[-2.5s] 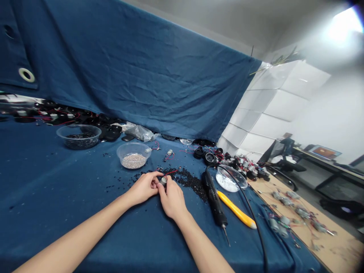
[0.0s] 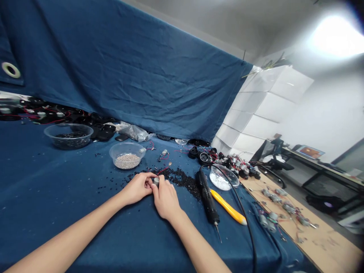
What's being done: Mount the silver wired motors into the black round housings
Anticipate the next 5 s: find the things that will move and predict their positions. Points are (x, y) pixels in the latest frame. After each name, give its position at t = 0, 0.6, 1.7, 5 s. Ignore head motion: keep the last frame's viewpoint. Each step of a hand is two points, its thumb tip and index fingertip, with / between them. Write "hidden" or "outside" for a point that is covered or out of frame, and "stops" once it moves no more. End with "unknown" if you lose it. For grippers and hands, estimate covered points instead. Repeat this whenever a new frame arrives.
left hand: (160, 185)/(159, 181) (160, 186)/(160, 182) (160, 187)/(159, 183) (155, 179)/(162, 178)

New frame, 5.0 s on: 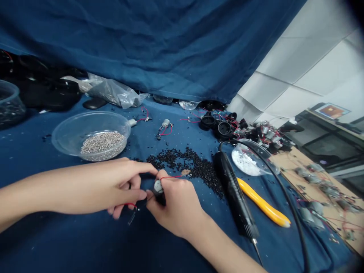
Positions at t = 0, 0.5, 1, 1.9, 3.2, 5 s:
silver motor with red and black wires: (159, 187) (162, 191) (159, 192) (159, 190) (162, 191) (163, 193)
left hand: (150, 187)/(162, 178) (155, 178)/(162, 182) (159, 191)/(166, 171) (156, 188)/(167, 172) (150, 212)/(162, 179) (146, 207)/(165, 185)
right hand: (152, 195)/(155, 191) (155, 196)/(155, 194) (152, 197)/(152, 187) (155, 196)/(152, 188) (160, 194)/(157, 190) (149, 194)/(159, 187)

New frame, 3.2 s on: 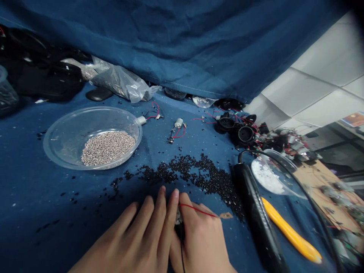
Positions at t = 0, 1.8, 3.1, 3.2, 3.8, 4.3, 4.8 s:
silver motor with red and black wires: (179, 217) (177, 215) (183, 207) (183, 205) (180, 216) (183, 208) (185, 206)
left hand: (164, 244)/(180, 204) (157, 235)/(179, 205) (163, 210)/(181, 201) (162, 210)/(181, 197) (171, 223)/(180, 208) (162, 209)/(184, 210) (163, 233)/(186, 224)
right hand: (175, 220)/(171, 212) (160, 215)/(171, 204) (171, 210)/(170, 205) (171, 209)/(175, 202) (173, 230)/(180, 209) (173, 209)/(174, 205) (175, 210)/(171, 204)

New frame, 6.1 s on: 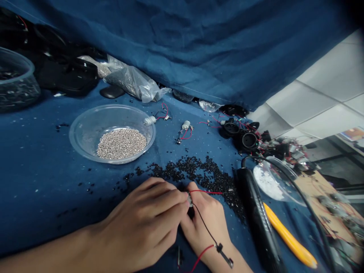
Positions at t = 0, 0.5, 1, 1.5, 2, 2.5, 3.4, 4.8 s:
silver motor with red and black wires: (189, 200) (185, 196) (183, 198) (184, 193) (184, 194) (184, 194) (181, 195) (177, 203)
left hand: (178, 213)/(192, 212) (171, 206)/(183, 208) (173, 202)/(182, 209) (173, 204)/(179, 212) (175, 205)/(179, 213) (174, 206)/(177, 215) (162, 186)/(166, 190) (167, 193)/(174, 202)
right hand: (182, 199)/(182, 204) (181, 204)/(181, 182) (212, 191)/(193, 178) (227, 195)/(196, 180) (224, 196)/(233, 220) (218, 203)/(227, 224) (177, 198)/(184, 189) (169, 204)/(177, 204)

